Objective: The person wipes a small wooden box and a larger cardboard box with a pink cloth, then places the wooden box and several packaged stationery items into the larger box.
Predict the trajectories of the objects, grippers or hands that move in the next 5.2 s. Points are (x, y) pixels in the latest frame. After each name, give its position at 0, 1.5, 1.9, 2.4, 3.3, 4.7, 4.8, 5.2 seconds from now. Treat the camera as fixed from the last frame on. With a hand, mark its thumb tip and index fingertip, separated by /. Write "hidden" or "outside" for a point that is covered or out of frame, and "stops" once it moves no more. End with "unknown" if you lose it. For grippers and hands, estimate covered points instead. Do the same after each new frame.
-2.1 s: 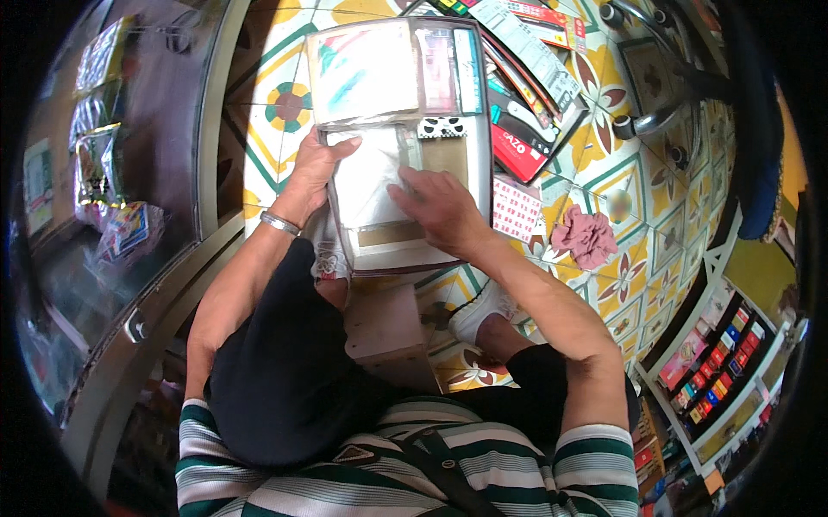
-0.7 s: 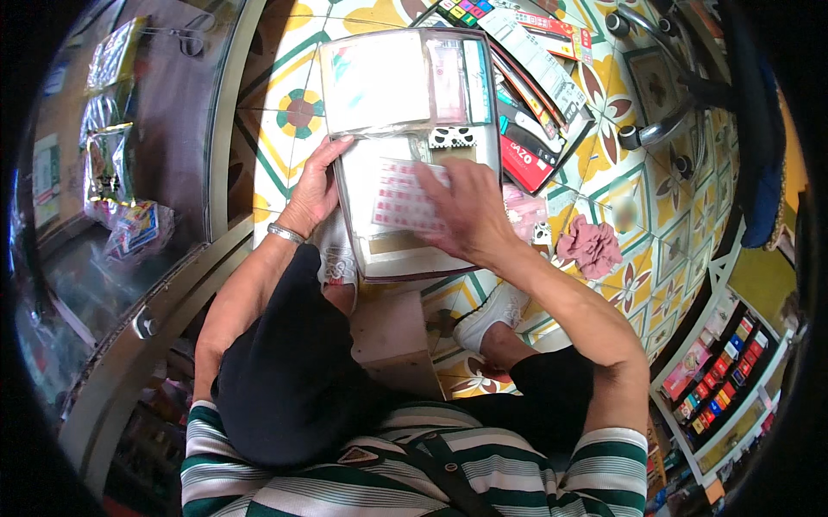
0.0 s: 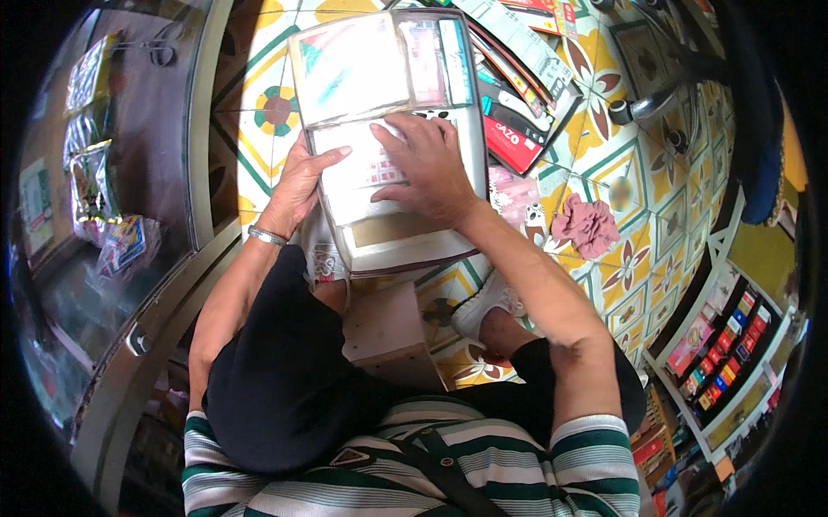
white sticker sheet with red print: (382, 160) (377, 156) (391, 155) (381, 155) (360, 147) (379, 150) stops
pink packet with cow-print header: (514, 194) (460, 183) (450, 164) (451, 169) (431, 171) (441, 167) stops
pink packet with cow-print header: hidden (509, 189) (509, 189) (509, 189) (532, 198) (402, 232) (390, 243) (388, 232)
left hand: (349, 151)/(339, 118) (350, 154)/(340, 120) (357, 151)/(350, 123) (346, 149)/(341, 123) (329, 135)/(326, 114) (352, 144)/(347, 116) stops
right hand: (380, 191)/(377, 132) (449, 217)/(475, 181) (442, 168)/(471, 157) (525, 207)/(522, 190) (531, 221)/(537, 181) (448, 252)/(427, 215) (430, 259)/(408, 229) (436, 244)/(422, 211)

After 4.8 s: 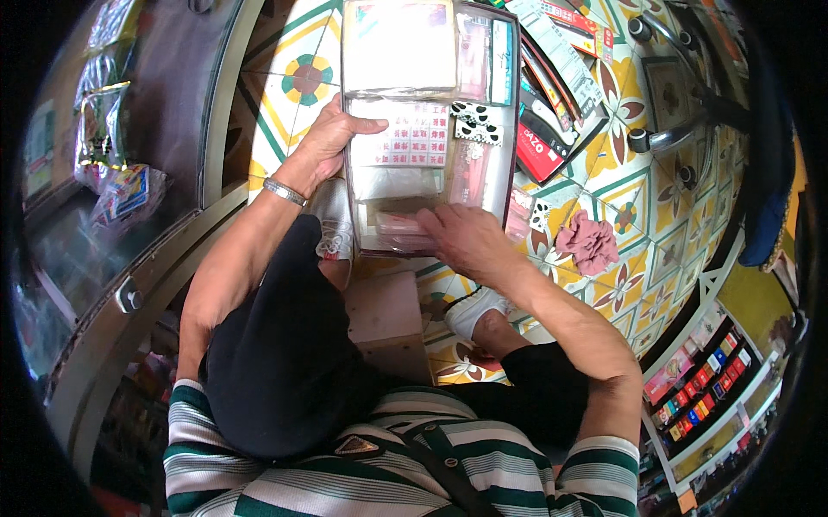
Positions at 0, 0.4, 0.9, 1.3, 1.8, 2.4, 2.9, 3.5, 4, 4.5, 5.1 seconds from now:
large shallow cardboard box: (428, 127) (428, 129) (427, 131) (423, 130) (425, 124) (419, 125) (426, 125) (428, 125) (424, 127) (405, 118) (407, 121)
white sticker sheet with red print: (413, 134) (413, 135) (412, 137) (412, 138) (409, 137) (401, 131) (411, 133) (411, 136) (413, 138) (374, 136) (387, 135)
pink packet with cow-print header: (472, 163) (471, 161) (473, 161) (472, 155) (469, 167) (460, 164) (469, 162) (472, 136) (475, 137) (443, 145) (457, 143)
pink packet with cow-print header: (523, 211) (523, 211) (523, 211) (523, 211) (518, 204) (510, 204) (406, 223) (404, 226) (409, 227) (384, 217) (384, 220)
pink packet with cow-print header: (522, 224) (522, 224) (522, 224) (522, 224) (522, 224) (524, 216) (441, 229) (483, 173) (486, 180) (459, 195) (466, 193)
white sticker sheet with red print: (525, 234) (525, 234) (525, 234) (525, 234) (525, 234) (525, 234) (525, 234) (525, 234) (525, 234) (525, 234) (543, 212)
left hand: (387, 123)/(384, 95) (386, 124)/(382, 97) (386, 127)/(382, 96) (384, 127)/(380, 96) (380, 124)/(377, 99) (373, 116)/(370, 90) (384, 121)/(385, 95) (385, 122)/(388, 101) (384, 126)/(385, 107) (355, 118)/(361, 92) (365, 104)/(365, 89)
right hand: (441, 251)/(425, 217) (450, 236)/(442, 201) (447, 210)/(451, 194) (458, 209)/(451, 201) (536, 228)/(540, 208) (517, 229)/(524, 204) (444, 251)/(440, 205) (485, 198)/(494, 182) (479, 189)/(497, 180) (540, 191)/(548, 195) (524, 246)/(550, 194)

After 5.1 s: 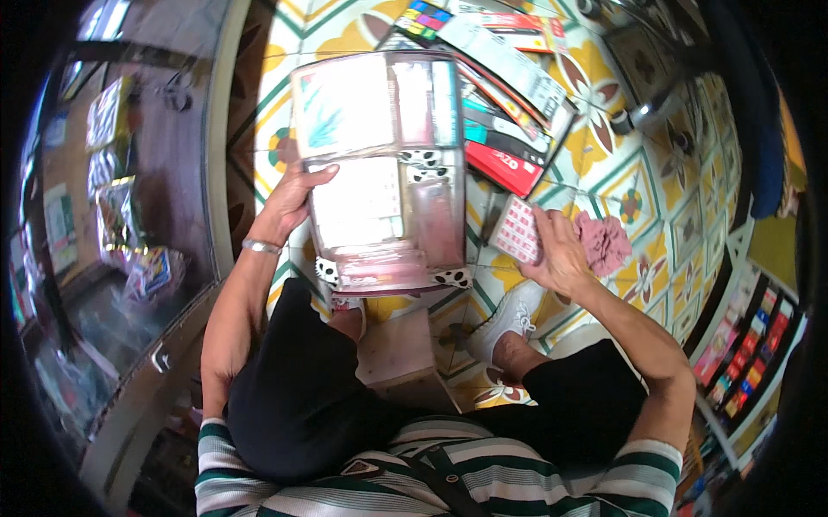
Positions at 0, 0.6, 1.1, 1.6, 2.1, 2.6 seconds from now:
large shallow cardboard box: (380, 172) (388, 170) (385, 172) (386, 176) (343, 166) (295, 490)
pink packet with cow-print header: (373, 269) (375, 273) (374, 272) (385, 275) (367, 311) outside
pink packet with cow-print header: (439, 230) hidden hidden (445, 229) (448, 227) (508, 486)
white sticker sheet with red print: (517, 231) (339, 208) (353, 197) (367, 198) (300, 215) outside
left hand: (336, 166)/(337, 151) (325, 161)/(332, 155) (341, 170)/(340, 152) (337, 176)/(336, 160) (256, 179)/(267, 156) unknown
right hand: (522, 265)/(536, 207) (379, 228)/(359, 173) (378, 218)/(387, 172) (440, 174)/(457, 150) (423, 136)/(420, 110) outside/(500, 334)

